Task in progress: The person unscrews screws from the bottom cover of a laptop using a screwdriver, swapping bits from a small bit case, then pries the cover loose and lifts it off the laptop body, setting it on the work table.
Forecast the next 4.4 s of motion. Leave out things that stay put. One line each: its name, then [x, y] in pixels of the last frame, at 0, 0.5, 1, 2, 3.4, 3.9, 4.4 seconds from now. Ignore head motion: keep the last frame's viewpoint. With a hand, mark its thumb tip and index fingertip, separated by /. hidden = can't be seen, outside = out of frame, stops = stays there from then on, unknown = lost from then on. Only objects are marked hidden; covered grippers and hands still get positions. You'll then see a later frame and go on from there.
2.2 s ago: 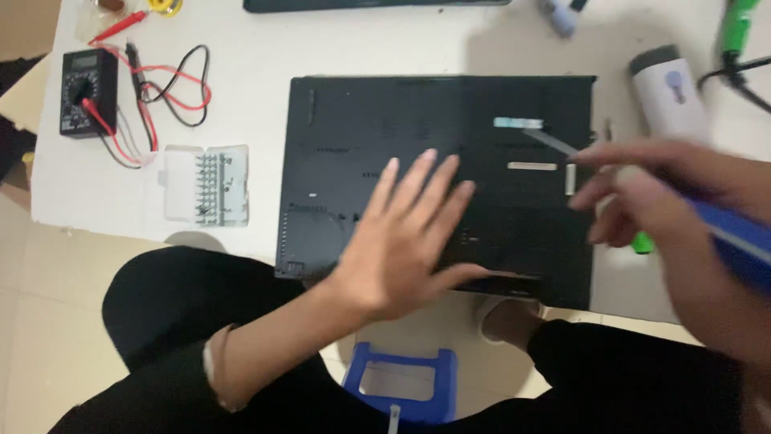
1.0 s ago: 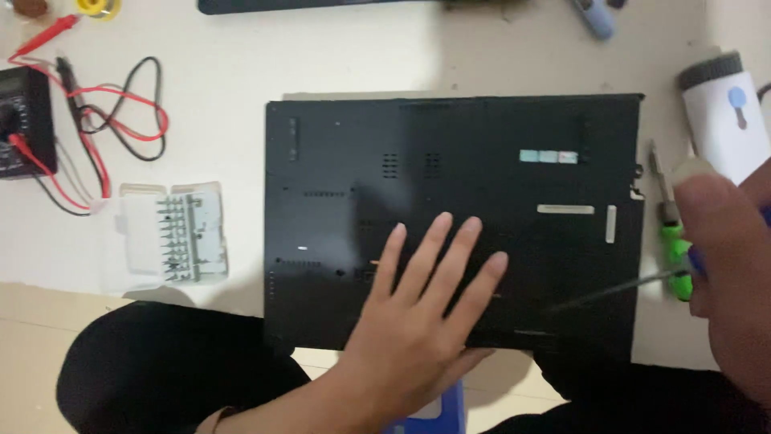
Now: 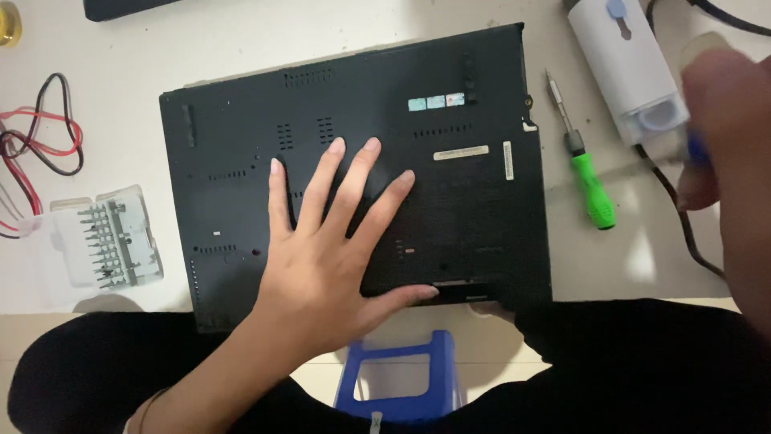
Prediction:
blue and grey screwdriver: [699, 147] [683, 151] [696, 68] outside [708, 9] [631, 9] [661, 14]
left hand: [435, 294]/[410, 176] [429, 293]/[409, 178] [429, 289]/[405, 176] [488, 162]/[492, 34] unknown
right hand: [679, 103]/[697, 115] [692, 53]/[670, 119] [744, 1]/[710, 22] outside/[587, 74] [646, 6]/[643, 34] outside outside

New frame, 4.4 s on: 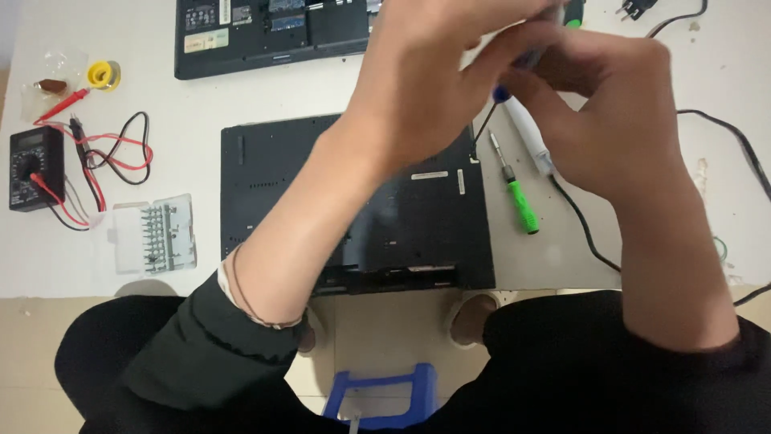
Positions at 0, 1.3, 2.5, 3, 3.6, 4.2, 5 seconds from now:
black laptop with closed bottom cover: [367, 211] [367, 211] [360, 202] [365, 201] [369, 208] [354, 184] hidden
blue and grey screwdriver: [505, 89] [572, 67] [474, 90] [458, 72] [462, 74] [499, 80] hidden
left hand: [517, 16]/[535, 21] [469, 159]/[469, 146] [220, 279]/[238, 296] [229, 278]/[251, 291] [226, 267]/[264, 278] [203, 225]/[251, 226] unknown
right hand: [509, 76]/[500, 63] [576, 18]/[564, 59] [458, 99]/[487, 111] [449, 85]/[475, 94] [455, 93]/[482, 96] [448, 99]/[489, 111] unknown

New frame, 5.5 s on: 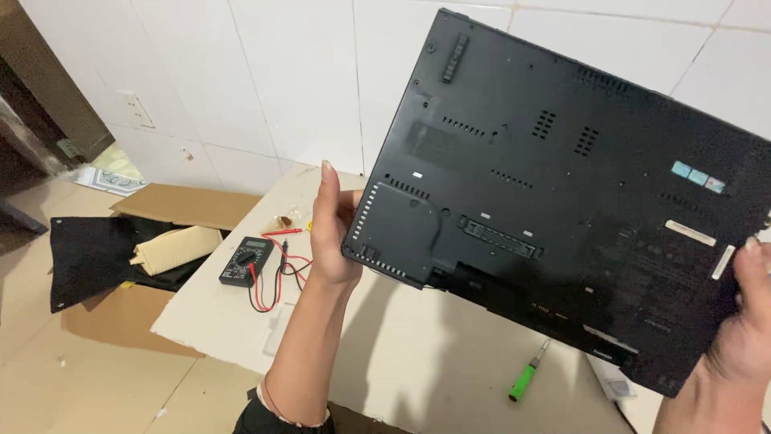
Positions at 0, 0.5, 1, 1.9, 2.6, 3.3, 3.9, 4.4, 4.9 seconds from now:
black laptop with closed bottom cover: [566, 193] [540, 214] [497, 207] [490, 186] [419, 212] [412, 217] [393, 216] [401, 209] [411, 210]
blue and grey screwdriver: [393, 126] outside [718, 269] [658, 288] [648, 261] [627, 268] [622, 267] [606, 269] [595, 288]
left hand: [327, 166]/[352, 236] [314, 180]/[360, 217] [297, 177]/[355, 169] [455, 252]/[473, 256] [348, 248]/[365, 210] [337, 242]/[358, 208] [324, 251]/[340, 216] [326, 268]/[347, 232] [333, 282]/[353, 240]
right hand: [741, 245]/[740, 220] [717, 245]/[747, 264] [661, 232]/[695, 259] [633, 244]/[642, 281] [603, 241]/[629, 255] [586, 238]/[604, 258] [584, 247]/[602, 258] [563, 258]/[587, 268] [538, 294]/[584, 292]

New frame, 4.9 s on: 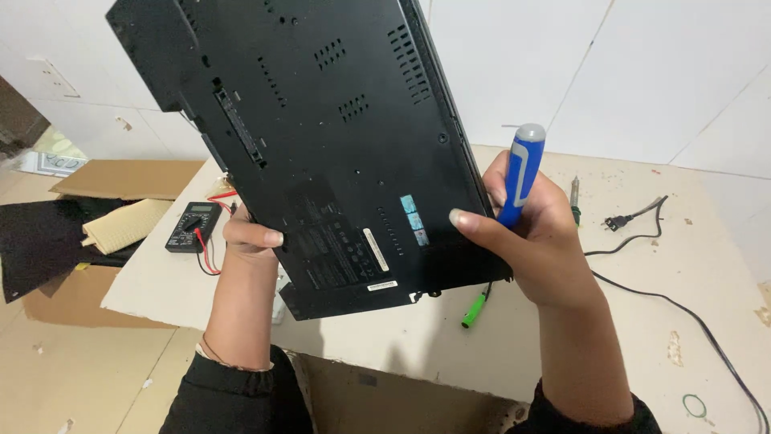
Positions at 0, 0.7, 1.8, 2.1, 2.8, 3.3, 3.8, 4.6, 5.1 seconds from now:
black laptop with closed bottom cover: [331, 145] [389, 171] [379, 187] [389, 193] [386, 208] [372, 287] [386, 323] [379, 287] [361, 221]
blue and grey screwdriver: [514, 203] [540, 188] [524, 202] [528, 195] [513, 197] [456, 267] [470, 299] [460, 262] [460, 221]
left hand: [272, 234]/[288, 189] [319, 277]/[339, 247] [320, 272]/[343, 231] [330, 280]/[348, 244] [334, 291]/[344, 239] [344, 291]/[334, 276] [371, 297]/[335, 282] [329, 245]/[325, 262] [334, 208]/[314, 196]
right hand: [460, 216]/[503, 208] [471, 197]/[488, 150] [449, 210]/[511, 202] [466, 204]/[483, 161] [449, 201]/[472, 179] [407, 260]/[424, 271] [425, 294]/[445, 307] [418, 261]/[446, 263] [413, 230]/[456, 220]

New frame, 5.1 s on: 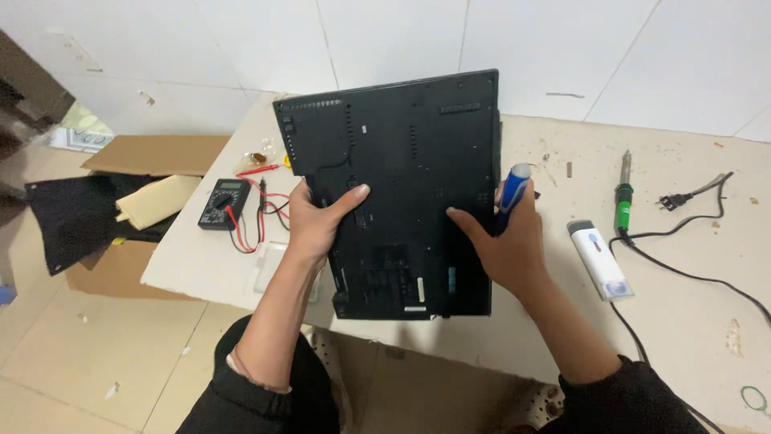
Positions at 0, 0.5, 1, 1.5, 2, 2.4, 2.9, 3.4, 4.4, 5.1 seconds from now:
black laptop with closed bottom cover: [400, 203] [410, 230] [406, 263] [419, 274] [421, 277] stops
blue and grey screwdriver: [507, 203] [508, 205] [485, 234] [491, 251] [485, 252] [484, 253] [519, 204] [503, 210] [467, 183] [447, 191]
left hand: [369, 188]/[347, 175] [387, 198]/[364, 194] [382, 229]/[348, 213] [403, 232]/[359, 211] [398, 241]/[350, 213] [397, 241]/[354, 214] [439, 266]/[412, 226] [440, 265]/[413, 226] [432, 191]/[434, 152] [459, 190]/[457, 172]
right hand: [454, 212]/[501, 201] [458, 218]/[500, 206] [442, 245]/[484, 238] [459, 255]/[485, 261] [457, 256]/[479, 266] [459, 251]/[480, 270] [518, 184]/[505, 202] [481, 200]/[487, 213] [452, 195]/[451, 190] [449, 198]/[449, 195]

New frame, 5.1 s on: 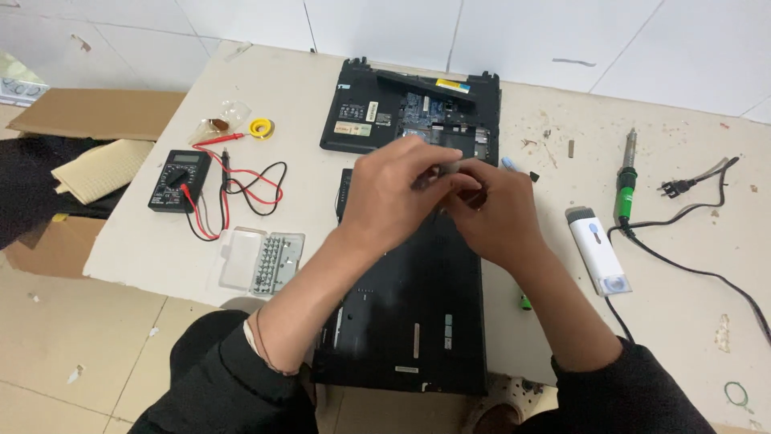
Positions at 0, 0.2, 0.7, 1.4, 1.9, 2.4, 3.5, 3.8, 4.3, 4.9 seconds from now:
blue and grey screwdriver: [443, 177] [445, 182] [455, 182] [454, 181] [450, 176] [462, 180] [463, 168] [464, 168] [466, 186] [455, 181]
left hand: [458, 177]/[457, 157] [452, 169]/[479, 156] [453, 177]/[468, 169] [455, 172]/[472, 159] [464, 168]/[464, 156] [450, 176]/[482, 159] [467, 164]/[481, 140] [479, 164]/[475, 146] [458, 179]/[493, 164] [444, 170]/[480, 158]
right hand: [444, 185]/[444, 180] [443, 195]/[444, 195] [447, 190]/[447, 189] [451, 193]/[443, 187] [448, 198]/[448, 198] [458, 195]/[462, 203] [454, 187]/[458, 180] [457, 193]/[447, 184] [458, 201]/[455, 211] [452, 190]/[446, 194]

